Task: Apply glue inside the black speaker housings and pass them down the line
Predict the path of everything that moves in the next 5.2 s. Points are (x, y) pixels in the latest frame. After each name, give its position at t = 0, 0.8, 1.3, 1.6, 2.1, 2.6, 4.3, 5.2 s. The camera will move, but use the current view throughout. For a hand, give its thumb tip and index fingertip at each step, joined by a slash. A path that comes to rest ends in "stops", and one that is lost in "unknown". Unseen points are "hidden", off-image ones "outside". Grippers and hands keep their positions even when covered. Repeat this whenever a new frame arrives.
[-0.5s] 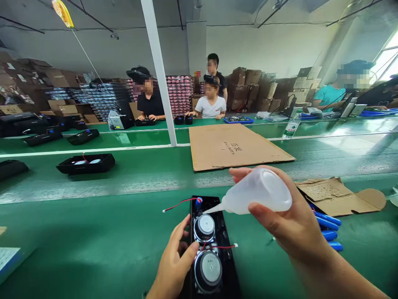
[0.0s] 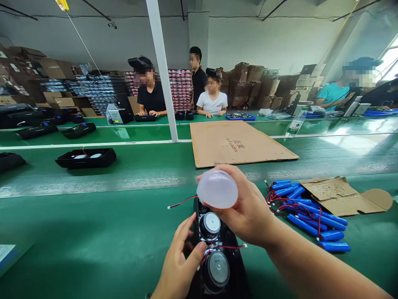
black speaker housing: (215, 249) (216, 249) (215, 249) (215, 250) (209, 249) (210, 249) hidden (225, 134)
black speaker housing: (86, 158) (86, 158) (86, 158) (86, 158) (86, 158) (86, 158) (86, 158) (103, 156)
left hand: (202, 240)/(194, 219) (202, 239)/(194, 218) (202, 239)/(193, 219) (200, 239)/(193, 218) (194, 243)/(190, 219) (193, 242)/(189, 219) (167, 209)/(165, 199) (129, 160)/(123, 160)
right hand: (210, 203)/(214, 173) (210, 202)/(207, 176) (210, 203)/(205, 178) (211, 207)/(206, 181) (212, 203)/(213, 181) (213, 203)/(217, 182) unknown

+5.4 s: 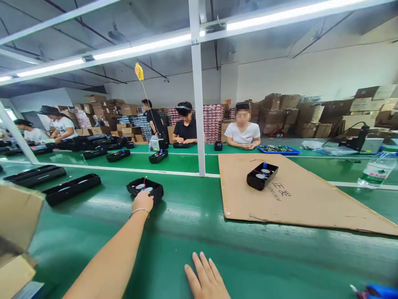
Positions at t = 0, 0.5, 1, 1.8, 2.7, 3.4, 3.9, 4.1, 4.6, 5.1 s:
black speaker housing: (144, 202) outside hidden hidden hidden hidden hidden hidden hidden hidden
right hand: (188, 291)/(183, 266) outside unknown

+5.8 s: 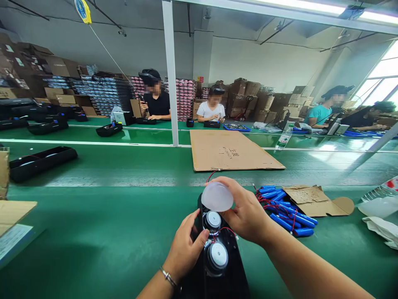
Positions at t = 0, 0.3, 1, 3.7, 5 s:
translucent glue squeeze bottle: (217, 198) (220, 199) (229, 195) hidden hidden
black speaker housing: (217, 244) (216, 245) (211, 246) (217, 137) (217, 137)
black speaker housing: (43, 164) (43, 164) (43, 164) (43, 164) (72, 161)
left hand: (206, 229)/(198, 212) (204, 228)/(197, 213) (197, 229)/(195, 212) unknown
right hand: (217, 203)/(214, 183) (220, 204)/(215, 186) (228, 200)/(228, 183) (175, 200)/(173, 189) (172, 202)/(171, 188)

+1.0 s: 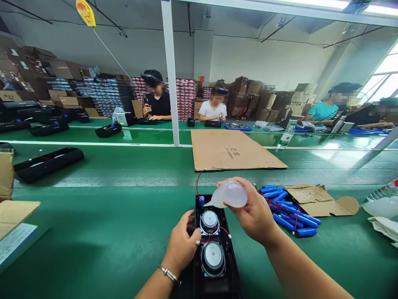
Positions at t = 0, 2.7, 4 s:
black speaker housing: (213, 246) (218, 136) (218, 136)
black speaker housing: (49, 164) (49, 164) (74, 161)
right hand: (227, 200)/(227, 183) (175, 199)/(174, 189) (173, 201)/(172, 187)

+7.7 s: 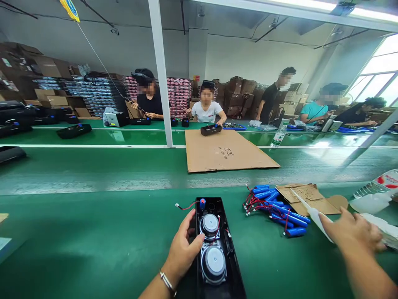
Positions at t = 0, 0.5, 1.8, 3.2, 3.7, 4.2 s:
translucent glue squeeze bottle: (322, 223) hidden (226, 223) (231, 218) (233, 214) (346, 196)
left hand: (203, 233)/(195, 212) (202, 235)/(195, 220) (207, 239)/(199, 221) (199, 240)/(194, 223) stops

